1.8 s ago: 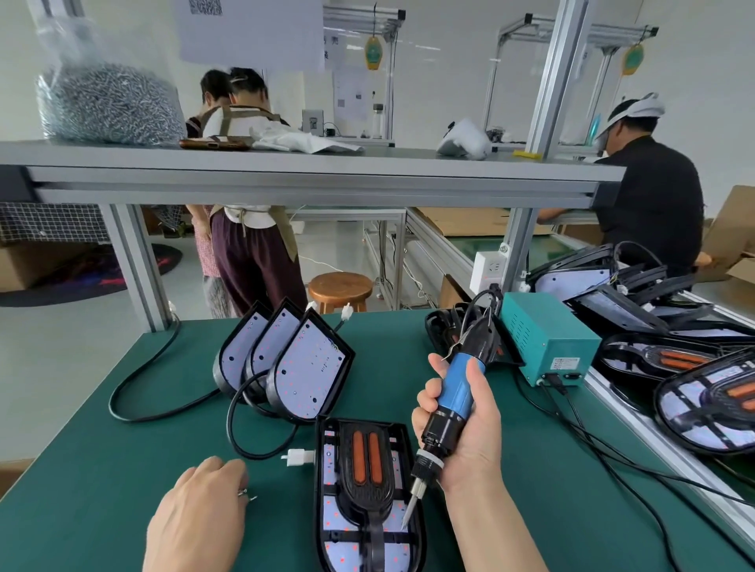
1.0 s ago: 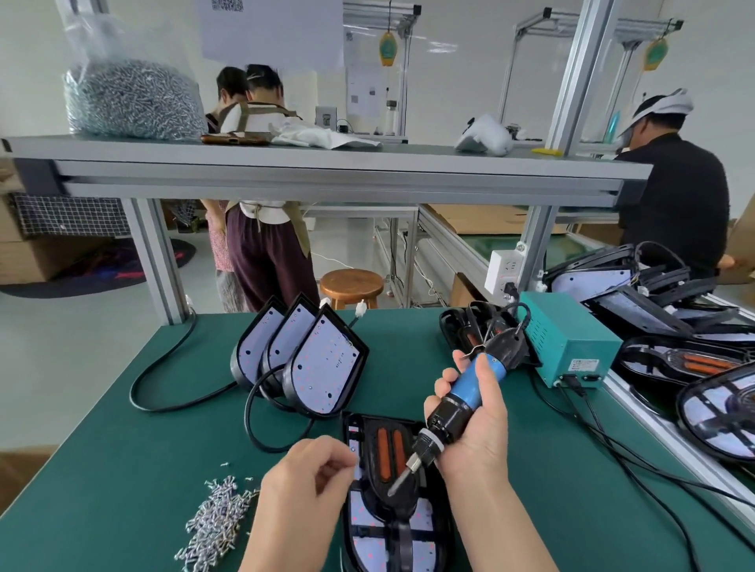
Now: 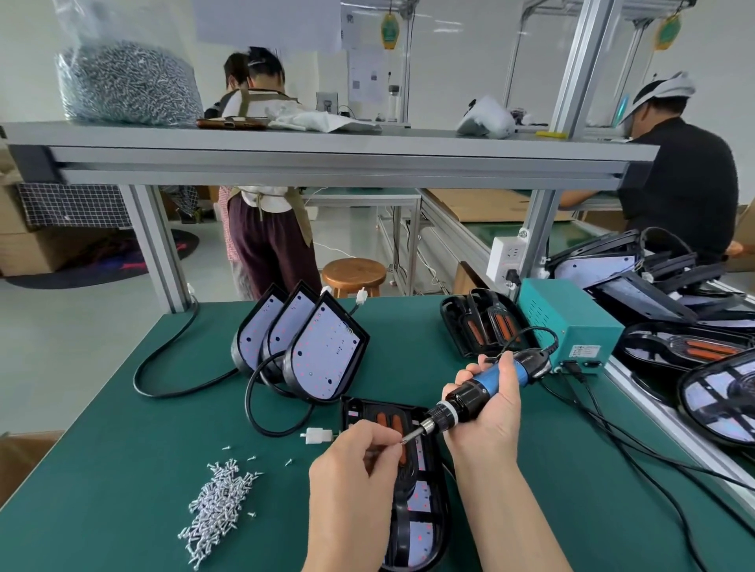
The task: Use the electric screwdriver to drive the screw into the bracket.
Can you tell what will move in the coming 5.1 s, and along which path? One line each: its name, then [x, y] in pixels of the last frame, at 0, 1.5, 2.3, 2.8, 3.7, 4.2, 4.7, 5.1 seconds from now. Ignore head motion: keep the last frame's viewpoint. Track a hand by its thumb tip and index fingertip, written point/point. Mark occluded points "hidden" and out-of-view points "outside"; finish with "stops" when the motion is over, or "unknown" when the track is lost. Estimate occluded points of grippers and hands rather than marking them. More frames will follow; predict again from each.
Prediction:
blue and black electric screwdriver: [488, 382] [522, 360] [476, 306] [464, 304] [464, 307] [479, 305] [503, 292] [504, 291]
small silver screw: [399, 443] [414, 428] [417, 422] [415, 423] [413, 423] [415, 416] [397, 407] [395, 406]
left hand: [395, 446]/[408, 449] [381, 427]/[344, 403] [380, 429]/[364, 406] [377, 428]/[353, 407] [378, 428]/[360, 403] [380, 429]/[366, 406] [403, 413]/[380, 399] [399, 411]/[402, 421]
right hand: [499, 347]/[481, 357] [523, 326]/[520, 335] [453, 289]/[459, 293] [437, 290]/[447, 295] [438, 293]/[447, 298] [451, 288]/[464, 292] [478, 271]/[482, 272] [475, 270]/[478, 274]

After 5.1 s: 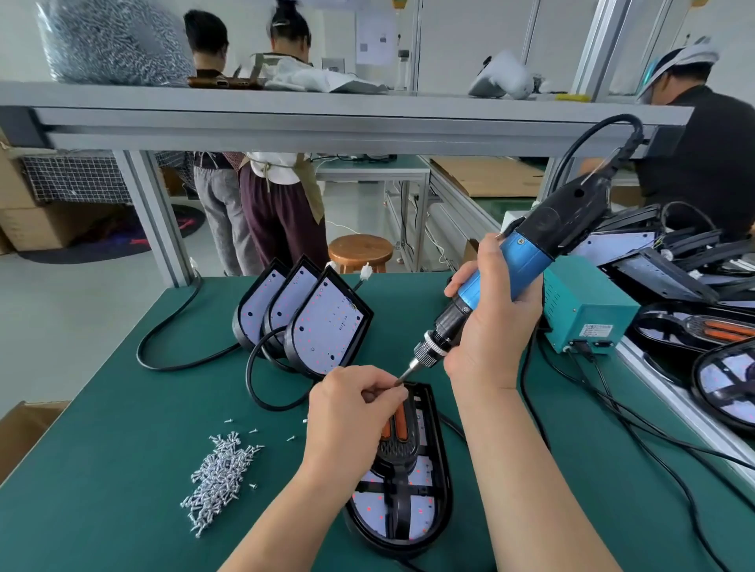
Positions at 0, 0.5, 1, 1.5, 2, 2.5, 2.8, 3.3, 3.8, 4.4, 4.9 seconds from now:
blue and black electric screwdriver: [514, 264] [524, 266] [513, 277] [479, 279] [473, 284] [470, 286] [475, 281] [552, 369] [552, 404] stops
small silver screw: [396, 383] [400, 380] [399, 391] [422, 400] [419, 399] [418, 401] hidden hidden hidden hidden hidden
left hand: [401, 388]/[404, 398] [401, 386]/[409, 390] [409, 393]/[396, 371] [389, 415]/[349, 368] [393, 420]/[353, 376] [393, 419]/[348, 370] [393, 419]/[349, 372] [305, 398]/[306, 399] [284, 422]/[291, 423] [386, 472]/[392, 465] [398, 482]/[400, 472]
right hand: [484, 241]/[487, 246] [496, 245]/[498, 250] [487, 254]/[490, 262] [452, 263]/[462, 270] [443, 269]/[453, 273] [440, 275]/[451, 278] [445, 267]/[457, 262] [559, 334]/[539, 343] [558, 366]/[538, 376] unknown

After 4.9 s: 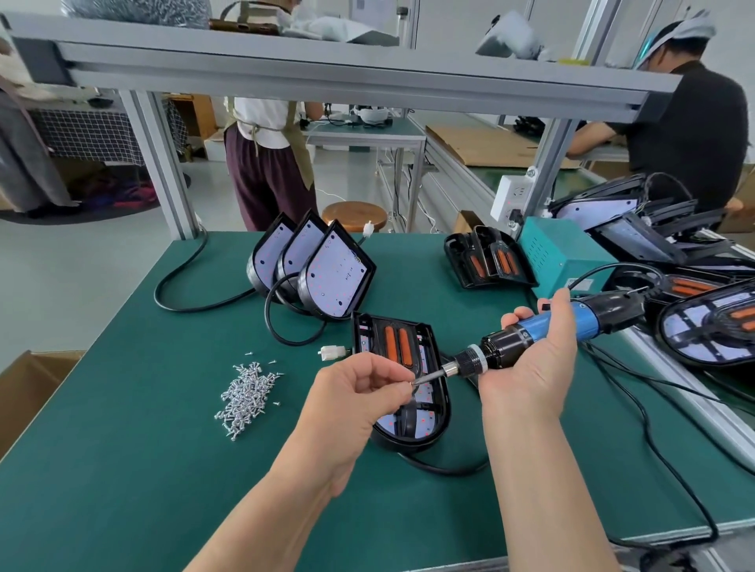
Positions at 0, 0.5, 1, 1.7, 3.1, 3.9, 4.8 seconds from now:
blue and black electric screwdriver: [544, 328] [545, 328] [532, 336] [541, 337] [533, 341] [526, 289] [507, 289]
small silver screw: [413, 383] [421, 379] [420, 378] [422, 383] [414, 394] [437, 394] [429, 402]
left hand: [409, 390]/[412, 380] [415, 385]/[424, 362] [413, 383]/[426, 358] [425, 391]/[420, 367] [427, 398]/[436, 368] [407, 373]/[384, 361] [407, 372]/[385, 358]
right hand: [553, 287]/[540, 299] [549, 287]/[538, 303] [537, 297]/[526, 316] [543, 300]/[535, 316] [535, 304]/[530, 321] [498, 267]/[506, 272] [472, 280]/[484, 282]

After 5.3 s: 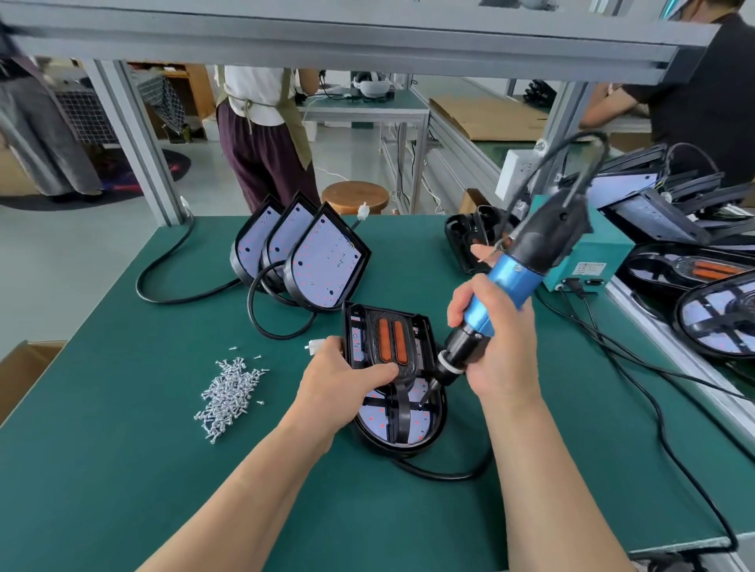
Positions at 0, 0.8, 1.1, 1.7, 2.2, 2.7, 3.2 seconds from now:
blue and black electric screwdriver: [510, 283] [528, 324] [527, 324] [527, 323] [493, 297] [447, 291] [448, 291]
left hand: [398, 369]/[377, 352] [252, 374]/[266, 374] [259, 395]/[262, 388] [314, 365]/[316, 364] [318, 355]/[325, 354] stops
right hand: [469, 278]/[474, 258] [538, 291]/[516, 299] [536, 290]/[514, 298] [536, 290]/[515, 298] [499, 254]/[492, 271] [432, 259]/[438, 273] [431, 260]/[436, 274]

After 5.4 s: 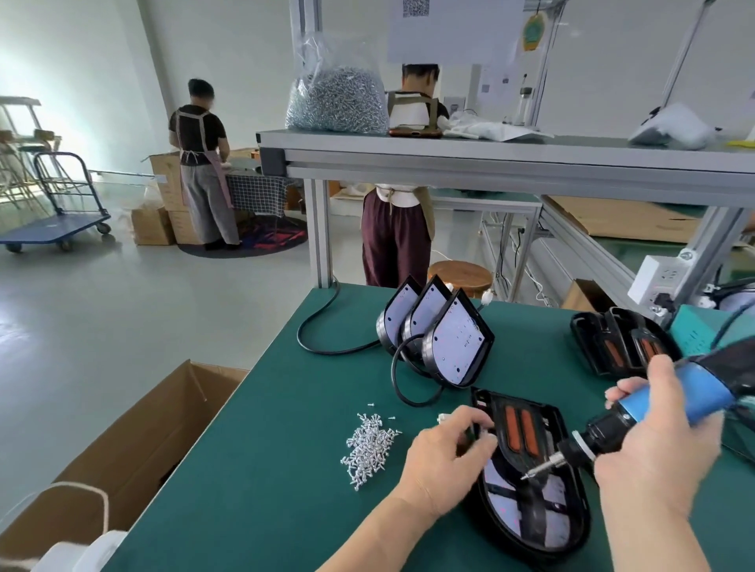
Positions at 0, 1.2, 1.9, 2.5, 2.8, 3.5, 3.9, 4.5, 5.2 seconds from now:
blue and black electric screwdriver: [675, 397] [582, 371] [515, 370] [622, 362] [663, 431] [637, 425] [640, 429] [655, 444] [664, 451]
small silver screw: [525, 476] [491, 483] [483, 489] hidden hidden hidden hidden hidden hidden
small silver screw: hidden hidden hidden hidden hidden hidden hidden [543, 461] [562, 450]
left hand: [492, 433]/[497, 427] [476, 431]/[476, 427] [466, 430]/[471, 425] [471, 424]/[480, 428] [468, 412]/[468, 389] [391, 423]/[401, 423] [409, 396]/[423, 397] [525, 437]/[541, 438] [546, 448]/[559, 446]
right hand: [661, 358]/[670, 370] [544, 348]/[555, 342] [472, 362]/[492, 363] [576, 335]/[598, 330] [688, 400]/[644, 398] [653, 399]/[615, 395] [639, 392]/[630, 402] [673, 409]/[638, 406] [686, 420]/[654, 423]

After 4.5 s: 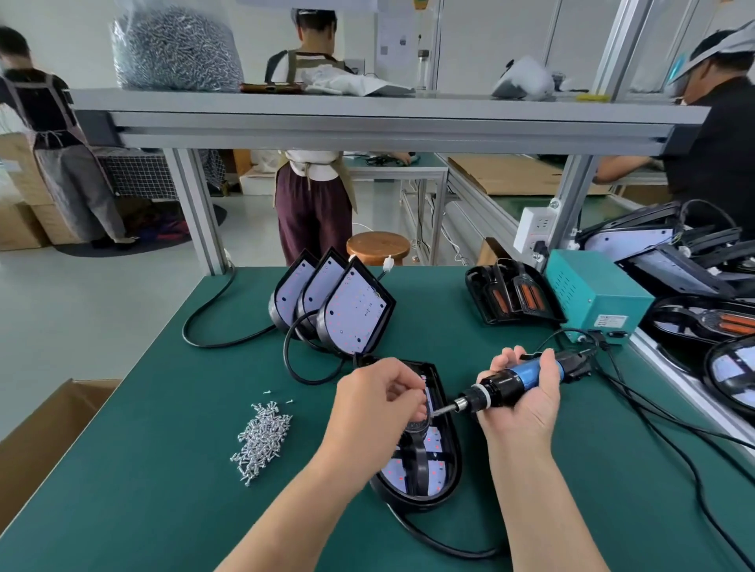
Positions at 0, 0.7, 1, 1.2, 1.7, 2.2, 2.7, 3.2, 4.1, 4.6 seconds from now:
blue and black electric screwdriver: [527, 376] [535, 381] [534, 381] [533, 379] [534, 380] [531, 368] [467, 256] [434, 261] [410, 259] [403, 262]
small silver screw: [426, 414] [444, 399] [446, 398] [450, 398] [439, 401] [431, 415] [379, 363] [368, 370] stops
left hand: [410, 395]/[421, 393] [431, 401]/[441, 397] [433, 403]/[445, 404] [435, 400]/[444, 410] [439, 398]/[422, 341] [403, 394]/[384, 384] [400, 392]/[382, 382] [400, 393]/[384, 382] [400, 395]/[385, 387] [400, 396]/[383, 389]
right hand: [539, 343]/[514, 345] [550, 351]/[527, 358] [550, 351]/[526, 358] [548, 348]/[524, 357] [549, 349]/[524, 358] [544, 333]/[523, 342] [448, 234]/[452, 239] [414, 242]/[418, 248] [377, 255]/[390, 251] [371, 261]/[379, 259]

